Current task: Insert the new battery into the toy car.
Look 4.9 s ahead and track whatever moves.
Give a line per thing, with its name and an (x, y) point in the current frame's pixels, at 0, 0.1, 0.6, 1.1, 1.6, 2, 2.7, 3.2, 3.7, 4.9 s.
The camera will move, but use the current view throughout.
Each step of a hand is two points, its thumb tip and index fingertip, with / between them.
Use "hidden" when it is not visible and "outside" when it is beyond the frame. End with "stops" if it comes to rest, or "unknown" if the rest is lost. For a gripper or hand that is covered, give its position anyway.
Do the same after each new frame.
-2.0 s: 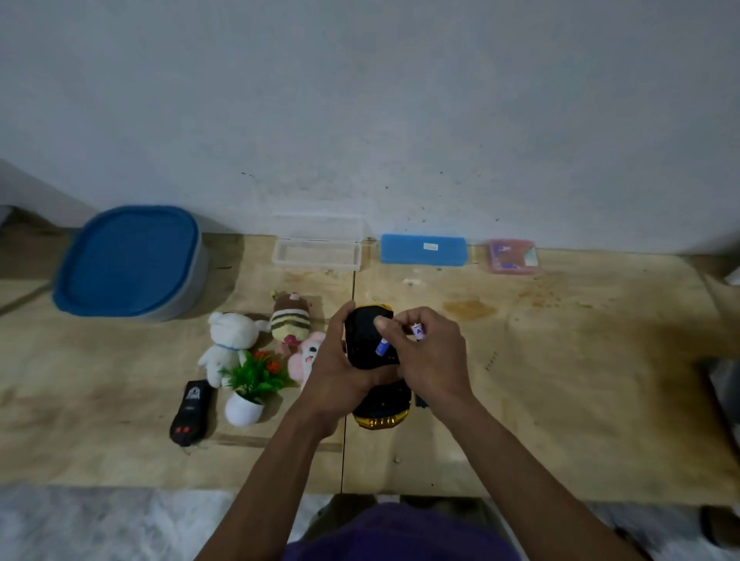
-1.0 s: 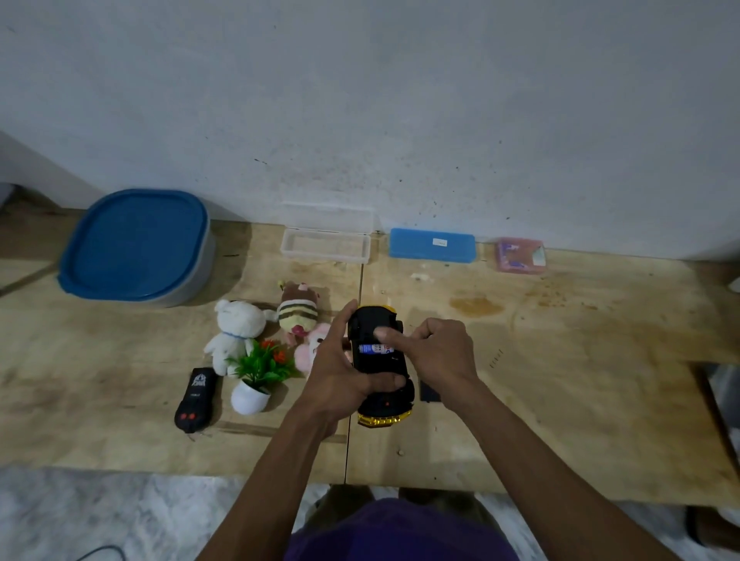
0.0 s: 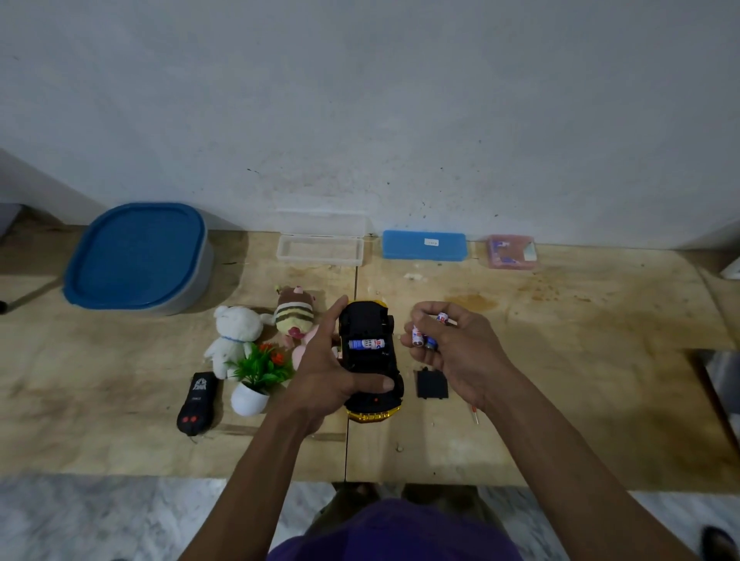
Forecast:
blue AA battery: (367, 344) (367, 343) (368, 340) hidden hidden hidden (354, 329) (361, 334) (356, 339) (366, 343)
blue AA battery: (417, 335) (418, 341) (378, 349) (359, 350) (351, 336) (350, 344) (356, 340) (362, 346) (355, 351) (367, 354)
blue AA battery: (438, 325) (424, 319) (397, 323) (371, 327) (374, 332) (375, 340) (388, 331) (403, 325) (371, 354) (367, 364)
left hand: (391, 394)/(353, 300) (392, 395)/(354, 298) (391, 396)/(359, 295) (384, 397)/(354, 298) (382, 391)/(353, 294) (378, 389)/(350, 292) (377, 382)/(348, 285) (377, 391)/(345, 291) (375, 404)/(338, 296) (379, 392)/(357, 302)
right hand: (412, 316)/(412, 309) (406, 328)/(406, 307) (372, 345)/(389, 332) (353, 339)/(355, 325) (345, 334)/(344, 322) (348, 345)/(342, 340) (355, 335)/(360, 333) (399, 306)/(392, 298) (376, 342)/(390, 341) (440, 327)/(442, 335)

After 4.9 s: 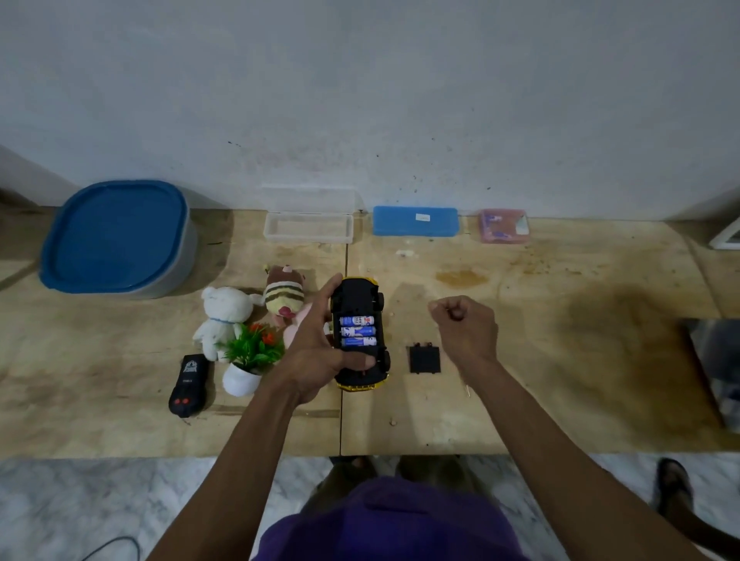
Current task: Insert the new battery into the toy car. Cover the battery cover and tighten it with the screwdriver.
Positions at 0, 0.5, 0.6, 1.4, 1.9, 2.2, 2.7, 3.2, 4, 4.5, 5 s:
gold toy car: (358, 333) (382, 335) (385, 334) (387, 330) (366, 341) (361, 343) (368, 337) (374, 331) (385, 316) (376, 324) (377, 338)
blue AA battery: (357, 320) (379, 323) (382, 321) (384, 316) hidden hidden hidden hidden hidden hidden hidden
blue AA battery: (358, 331) (380, 332) (383, 330) (386, 327) hidden hidden hidden hidden hidden hidden hidden
blue AA battery: (360, 341) (382, 340) (385, 339) (386, 338) hidden hidden hidden hidden hidden hidden hidden
black battery cover: (424, 359) (427, 355) (427, 355) (429, 299) (369, 334) (360, 338) (367, 333) (378, 323) (390, 307) (376, 318) (378, 335)
red and clear screwdriver: (463, 373) (463, 373) (463, 373) (463, 373) (463, 373) (463, 370) (463, 365) (464, 361) (482, 229) (445, 259) (440, 284)
left hand: (372, 368)/(348, 279) (396, 364)/(373, 291) (399, 362)/(376, 290) (399, 372)/(379, 279) (381, 388)/(360, 281) (376, 392)/(356, 284) (382, 375)/(363, 281) (389, 347)/(366, 281) (400, 335)/(378, 257) (395, 348)/(367, 259) (395, 360)/(367, 269)
right hand: (433, 303)/(434, 310) (424, 357)/(431, 339) (423, 357)/(431, 340) (434, 289)/(440, 285) (373, 320)/(379, 314) (364, 318)/(371, 312) (378, 320)/(377, 308) (452, 331)/(460, 327) (460, 238)/(499, 195) (427, 258)/(471, 204) (421, 277)/(458, 220)

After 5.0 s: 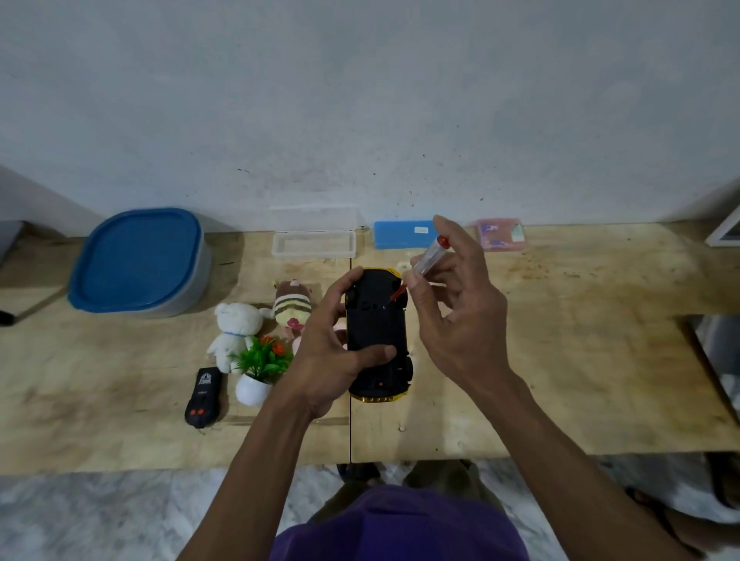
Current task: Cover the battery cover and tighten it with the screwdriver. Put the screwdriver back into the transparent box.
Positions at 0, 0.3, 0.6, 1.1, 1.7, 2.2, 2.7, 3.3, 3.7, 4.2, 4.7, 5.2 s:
gold toy car: (377, 334) (378, 342) (380, 348) (377, 347) (370, 342) (370, 343) (379, 346) (382, 345) (390, 335) (417, 345) (418, 350) (416, 366)
red and clear screwdriver: (421, 266) (414, 273) (410, 278) (402, 274) (391, 266) (393, 265) (427, 274) (513, 290) (539, 282) (548, 293) (540, 299) (469, 286)
left hand: (395, 355)/(365, 271) (396, 364)/(366, 278) (399, 369)/(369, 284) (395, 368)/(365, 284) (387, 363)/(356, 282) (387, 362)/(359, 281) (385, 343)/(364, 287) (387, 342)/(376, 299) (406, 311)/(382, 305) (440, 329)/(417, 312) (430, 328)/(417, 313) (403, 298)/(384, 289)
right hand: (413, 272)/(441, 217) (406, 270)/(424, 219) (405, 269)/(416, 220) (395, 268)/(405, 216) (387, 260)/(395, 211) (392, 258)/(400, 207) (423, 269)/(447, 223) (502, 287)/(520, 251) (528, 280)/(542, 245) (535, 293)/(545, 259) (528, 294)/(533, 265) (459, 278)/(465, 273)

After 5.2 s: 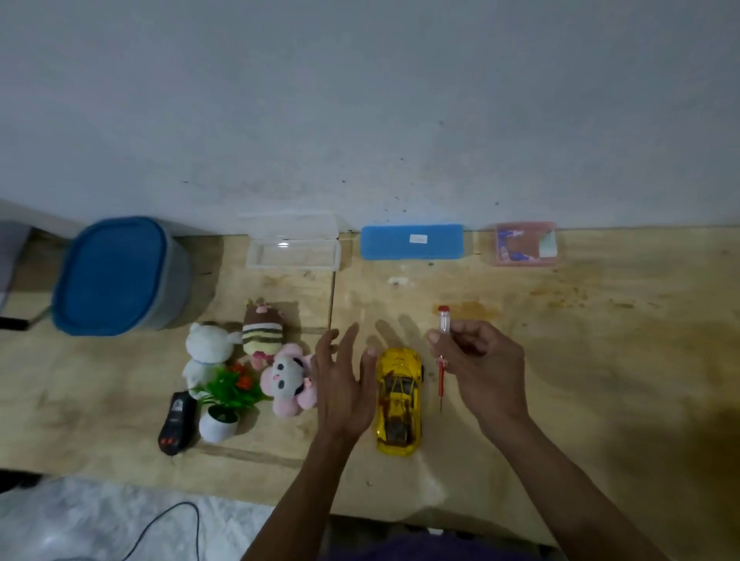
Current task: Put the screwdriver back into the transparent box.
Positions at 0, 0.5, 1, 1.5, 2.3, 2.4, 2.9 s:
red and clear screwdriver: (443, 350) (280, 246) (285, 253) (285, 246) hidden hidden hidden
transparent hinged box: (294, 251) (294, 251) (294, 251) (289, 247) (292, 238) stops
left hand: (368, 347)/(354, 326) (257, 261)/(239, 245) (266, 259)/(254, 243) (267, 259)/(254, 243) (268, 255)/(266, 246) (267, 254)/(266, 245) (256, 263)/(260, 245)
right hand: (433, 334)/(445, 325) (292, 258)/(284, 247) (305, 266)/(295, 260) (313, 235)/(305, 210) (315, 259)/(321, 244) (315, 260)/(321, 245) (306, 261)/(314, 240)

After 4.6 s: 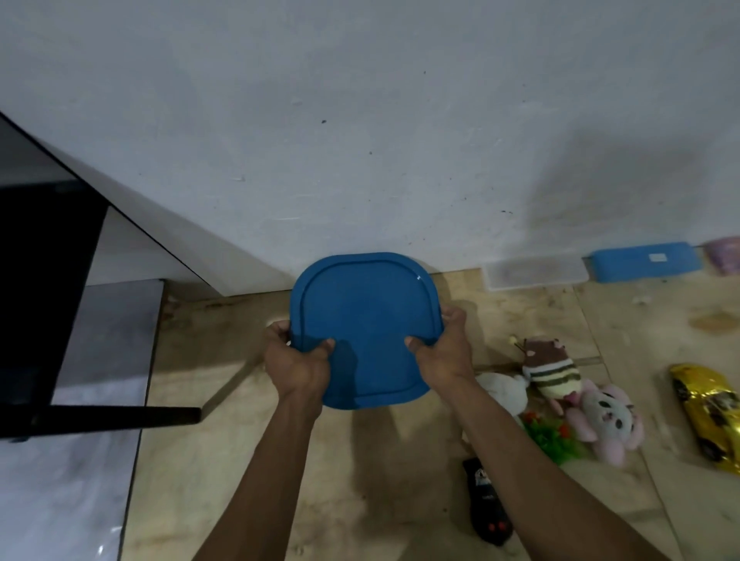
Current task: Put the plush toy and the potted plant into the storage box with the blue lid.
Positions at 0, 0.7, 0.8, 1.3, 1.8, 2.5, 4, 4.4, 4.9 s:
blue storage box lid: (367, 330) (367, 346) (373, 388) (371, 522) (359, 506) (365, 500) stops
white plush toy: (502, 399) (502, 399) (502, 399) (502, 399) (502, 399) (502, 399) (362, 333) (337, 313) (348, 315)
striped bee plush: (550, 369) (550, 369) (550, 369) (550, 369) (550, 369) (550, 369) (427, 282) (377, 291) (383, 304)
pink flower plush: (606, 420) (606, 420) (606, 420) (606, 420) (606, 420) (606, 420) (438, 355) (413, 357) (388, 360)
left hand: (331, 340)/(298, 327) (360, 367)/(284, 332) (366, 413)/(278, 374) (370, 556)/(292, 513) (353, 541)/(286, 493) (519, 422)/(470, 388) (372, 311)/(340, 304) (342, 307)/(321, 287) (350, 310)/(333, 292)
right hand: (411, 337)/(434, 315) (403, 365)/(457, 311) (411, 412)/(466, 348) (404, 551)/(449, 473) (398, 536)/(427, 473) (595, 398)/(635, 370) (426, 288)/(448, 253) (369, 298)/(397, 271) (392, 310)/(390, 268)

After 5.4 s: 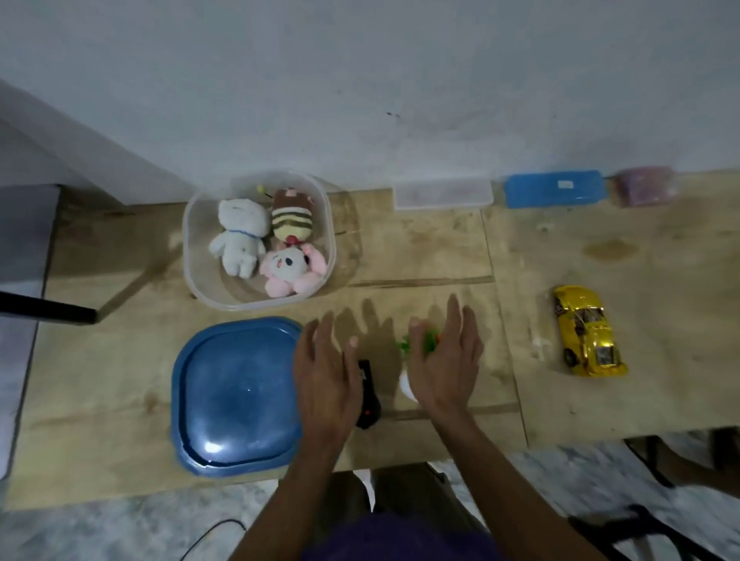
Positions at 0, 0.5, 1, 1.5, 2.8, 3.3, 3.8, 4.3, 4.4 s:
blue storage box lid: (243, 396) (243, 396) (243, 396) (243, 396) (243, 396) (255, 408) (258, 348) (259, 239) (260, 239)
small potted plant: (415, 363) (421, 350) (413, 333) (275, 219) (239, 248) (239, 248) (239, 248) hidden hidden
black remote control: (367, 394) (359, 381) (339, 364) (225, 245) (229, 270) (229, 270) hidden hidden hidden
left hand: (351, 342)/(329, 317) (379, 374)/(357, 351) (354, 357)/(329, 333) (227, 232)/(219, 229) (191, 381)/(167, 365) (215, 418)/(175, 399) (227, 365)/(154, 333) (238, 242)/(183, 221) (239, 243)/(183, 222)
right hand: (419, 322)/(455, 295) (409, 343)/(431, 313) (398, 329)/(424, 298) (256, 210)/(284, 183) (310, 350)/(327, 323) (299, 400)/(327, 367) (300, 349)/(346, 307) (294, 228)/(329, 203) (296, 231)/(327, 205)

